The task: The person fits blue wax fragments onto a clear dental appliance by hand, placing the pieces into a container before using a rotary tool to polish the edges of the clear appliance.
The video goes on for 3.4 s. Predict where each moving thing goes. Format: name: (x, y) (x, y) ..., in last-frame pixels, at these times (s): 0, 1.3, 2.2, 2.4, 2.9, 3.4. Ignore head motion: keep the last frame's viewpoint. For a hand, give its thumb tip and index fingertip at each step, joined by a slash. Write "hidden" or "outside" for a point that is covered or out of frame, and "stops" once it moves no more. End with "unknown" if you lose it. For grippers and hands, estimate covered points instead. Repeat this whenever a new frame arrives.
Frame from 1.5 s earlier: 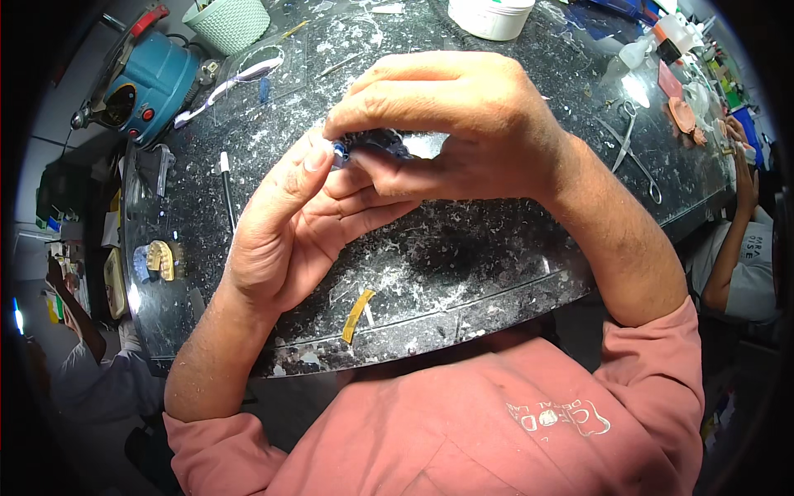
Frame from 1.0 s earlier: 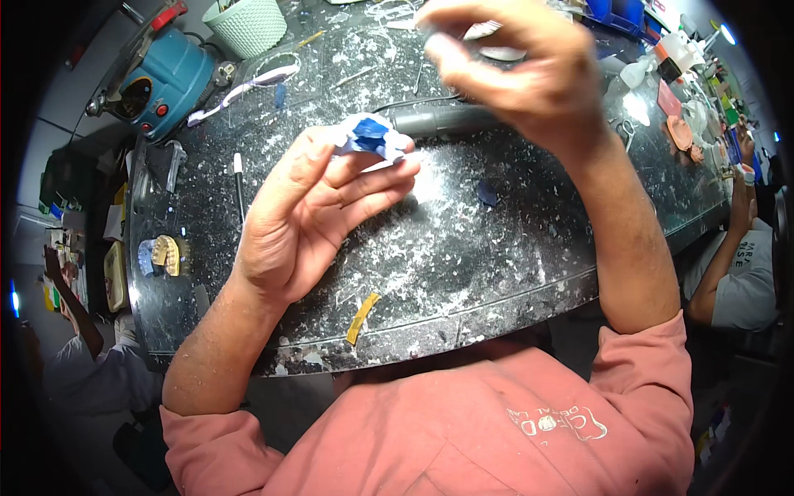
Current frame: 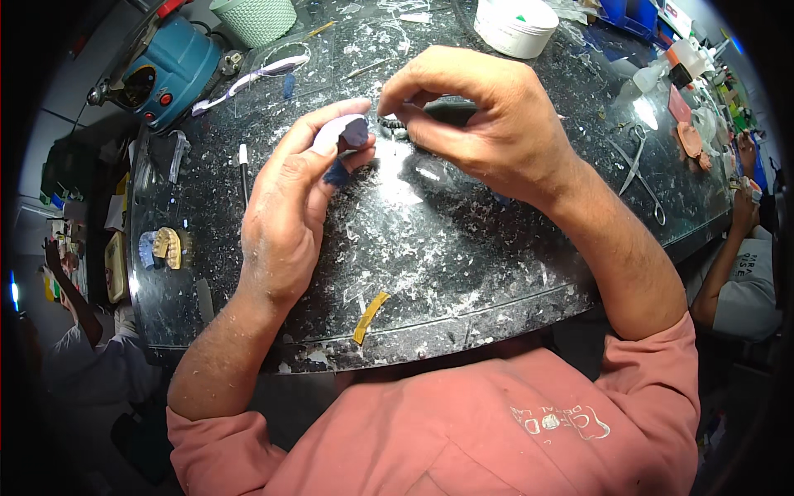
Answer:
light blue dental arch model: (341, 131) hidden (166, 147) (163, 133) (211, 135) (281, 142)
white plastic tub: (515, 25) (513, 20) (600, 211) stops
dark blue wax fragment: hidden hidden (615, 218) (615, 218) (628, 211) (603, 139)
green plastic piece: hidden hidden (601, 185) (587, 201) (600, 199) (617, 198)
left hand: (308, 135)/(356, 109) (237, 86)/(265, 88) (162, 142)/(167, 111) (166, 138)/(188, 96) (201, 125)/(217, 85) (279, 133)/(306, 100)
right hand: (407, 118)/(395, 99) (531, 22)/(522, 0) (635, 218)/(632, 188) (618, 217)/(614, 197) (646, 220)/(642, 199) (628, 144)/(616, 140)

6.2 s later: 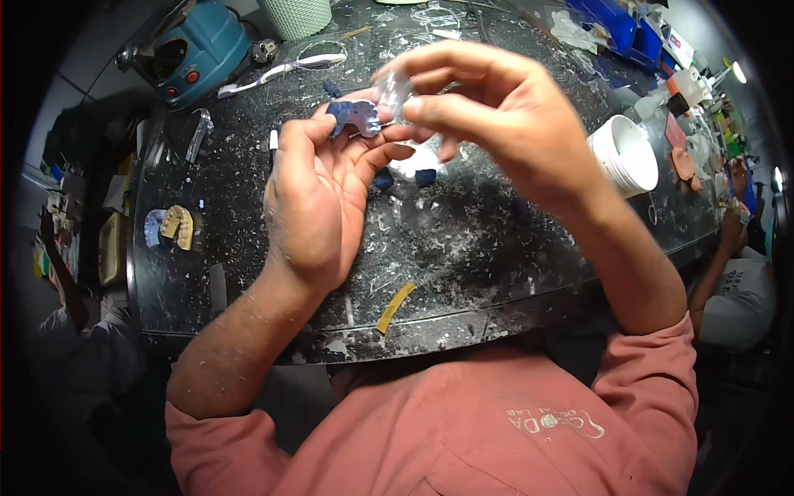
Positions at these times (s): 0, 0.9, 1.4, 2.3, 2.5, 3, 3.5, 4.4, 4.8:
light blue dental arch model: (357, 118) (382, 135) (371, 110) (422, 122) (429, 137) (398, 112) (397, 123) (426, 130) (414, 129)
clear dental appliance: (393, 93) (381, 127) (375, 106) (425, 119) (420, 121) (406, 127) (392, 134) (429, 128) (435, 132)
dark blue wax fragment: (342, 115) (365, 129) (356, 104) hidden hidden (372, 119) (377, 131) (395, 120) (404, 128)
left hand: (316, 115)/(373, 99) (333, 126)/(398, 118) (323, 116)/(374, 95) (395, 119)/(404, 143) (408, 131)/(416, 135) (393, 133)/(382, 148) (405, 146)/(381, 140) (355, 109)/(436, 127) (353, 112)/(437, 121)
right hand: (409, 111)/(399, 92) (407, 130)/(410, 113) (416, 98)/(418, 126) (433, 90)/(402, 135) (419, 100)/(406, 143) (435, 95)/(394, 103) (440, 120)/(390, 98) (421, 133)/(422, 103) (431, 124)/(432, 97)

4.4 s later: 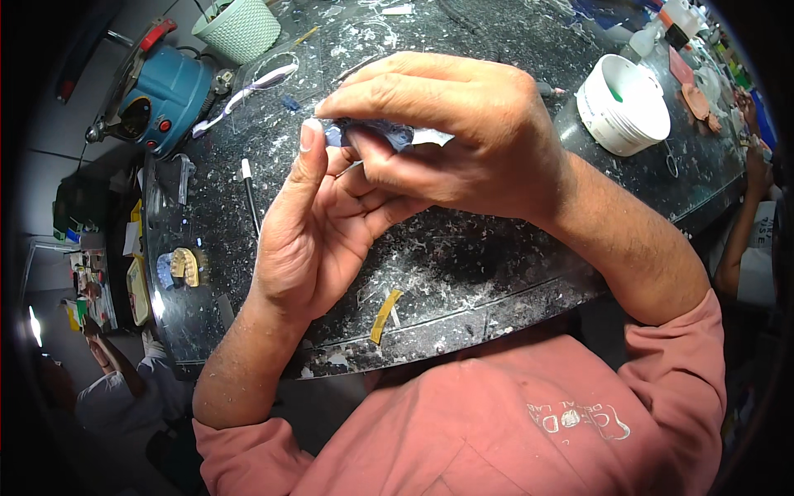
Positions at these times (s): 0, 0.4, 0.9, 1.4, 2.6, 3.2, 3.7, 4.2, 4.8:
light blue dental arch model: (370, 133) (358, 135) (390, 140) (402, 150) (342, 148) (321, 175) (329, 166) (344, 159) (331, 164)
clear dental appliance: (372, 130) (380, 133) (390, 135) hidden hidden hidden hidden hidden hidden
dark blue wax fragment: (334, 131) (346, 138) (361, 146) (376, 146) (367, 112) (348, 154) (347, 161) (345, 156) (332, 155)
left hand: (293, 132)/(386, 123) (293, 135)/(389, 115) (310, 138)/(406, 129) (327, 148)/(424, 149) (326, 162)/(365, 128) (356, 173)/(352, 130) (348, 182)/(361, 130) (315, 157)/(360, 138) (300, 147)/(360, 135)
right hand: (359, 141)/(349, 109) (373, 125)/(356, 99) (393, 143)/(365, 115) (408, 106)/(387, 62) (390, 103)/(372, 99) (370, 135)/(355, 126) (375, 126)/(372, 123) (371, 100)/(378, 124) (395, 98)/(402, 103)

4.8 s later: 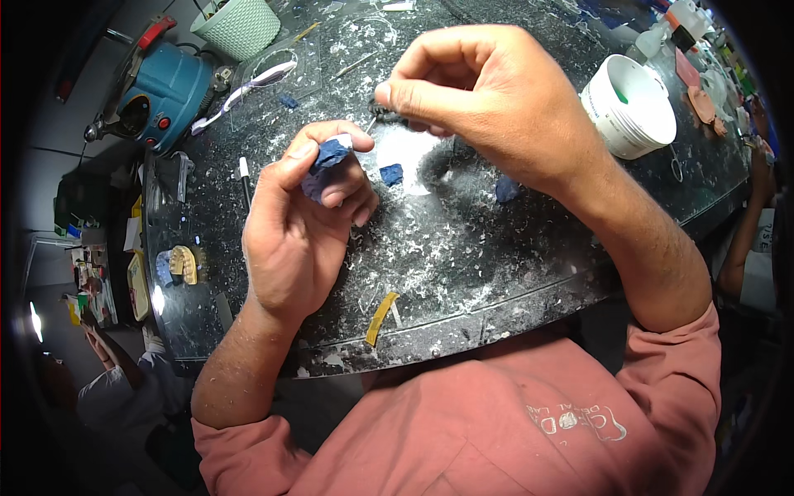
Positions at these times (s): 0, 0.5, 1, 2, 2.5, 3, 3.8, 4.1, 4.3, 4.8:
light blue dental arch model: (328, 164) (323, 162) (320, 156) (344, 184) (331, 166) (347, 153) (347, 159) (351, 162) (344, 155) (356, 168)
clear dental appliance: hidden (476, 128) (463, 131) (341, 186) (338, 160) (348, 165) (343, 160) (353, 175) (346, 170) (355, 184)
dark blue wax fragment: (329, 155) (327, 152) (331, 145) (356, 159) (340, 156) (359, 140) (349, 131) (351, 136) (349, 145) (363, 154)
left hand: (296, 146)/(357, 134) (289, 140)/(360, 134) (294, 140)/(356, 135) (324, 143)/(378, 143) (316, 176)/(357, 104) (341, 198)/(343, 109) (295, 142)/(373, 137) (331, 164)/(377, 147) (359, 212)/(340, 129) (369, 242)/(344, 142)
right hand: (392, 97)/(400, 101) (445, 46)/(460, 57) (475, 119)/(472, 95) (380, 168)/(344, 150) (381, 167)/(346, 136) (382, 188)/(357, 122) (379, 140)/(363, 109) (372, 147)/(369, 119) (380, 174)/(358, 103) (385, 208)/(349, 132)

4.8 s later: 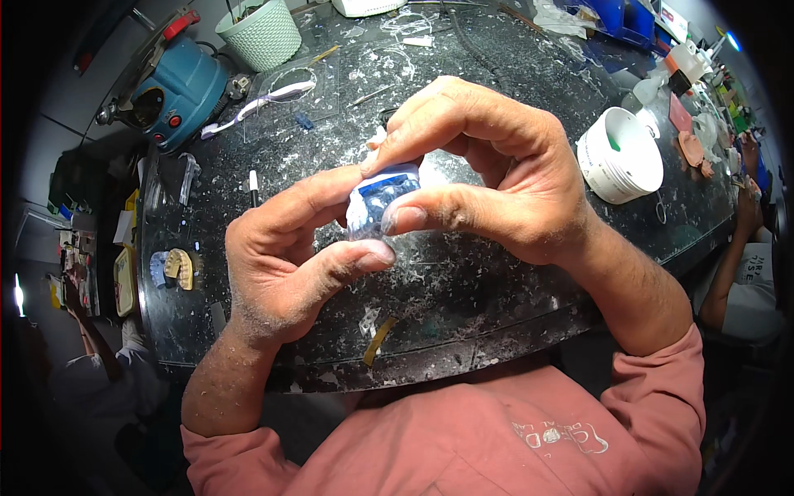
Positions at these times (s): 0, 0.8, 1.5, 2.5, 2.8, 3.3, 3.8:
light blue dental arch model: (380, 201) (371, 182) (390, 199) (384, 165) (394, 153) (395, 175) (408, 186)
clear dental appliance: (376, 215) (371, 190) (386, 211) (373, 165) (390, 145) (401, 173) (411, 185)
dark blue wax fragment: (387, 188) (375, 152) (403, 187) hidden hidden (419, 178) (430, 193)
left hand: (383, 269)/(367, 174) (348, 176)/(391, 161) (365, 234)/(343, 176) (327, 170)/(369, 173) (338, 173)/(385, 155) (333, 164)/(394, 166) (344, 167)/(417, 177)
right hand: (405, 241)/(380, 168) (397, 160)/(383, 153) (398, 235)/(417, 183) (397, 109)/(421, 206) (405, 124)/(413, 195) (393, 185)/(378, 144) (414, 175)/(399, 151)

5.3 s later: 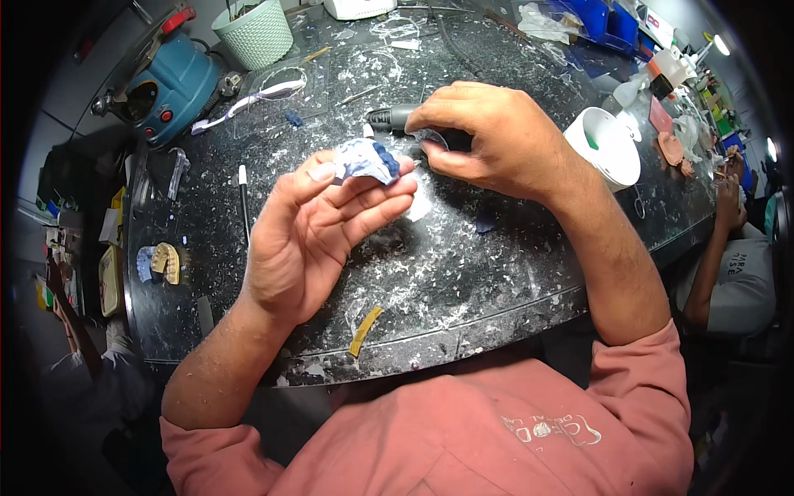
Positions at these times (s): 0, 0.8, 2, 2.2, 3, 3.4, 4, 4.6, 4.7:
light blue dental arch model: (362, 161) (353, 171) (343, 182) (346, 185) (356, 182) (359, 178) (323, 161) (339, 179) (339, 178)
clear dental appliance: (429, 139) hidden hidden hidden hidden hidden hidden (337, 185) (337, 184)
dark blue wax fragment: (387, 161) hidden (390, 168) (379, 191) (358, 189) (348, 175) (305, 157) (342, 165) (342, 164)
left hand: (319, 162)/(379, 153) (330, 189)/(356, 136) (306, 185)/(363, 156) (330, 182)/(369, 156) (325, 174)/(376, 163) (324, 171)/(375, 163) (282, 156)/(335, 144) (310, 164)/(361, 148) (308, 166)/(361, 150)
right hand: (431, 139)/(424, 115) (395, 158)/(399, 137) (393, 180)/(381, 135) (384, 198)/(374, 153) (386, 171)/(387, 151) (405, 119)/(403, 104) (428, 145)/(420, 129) (376, 180)/(362, 161) (377, 178)/(362, 161)

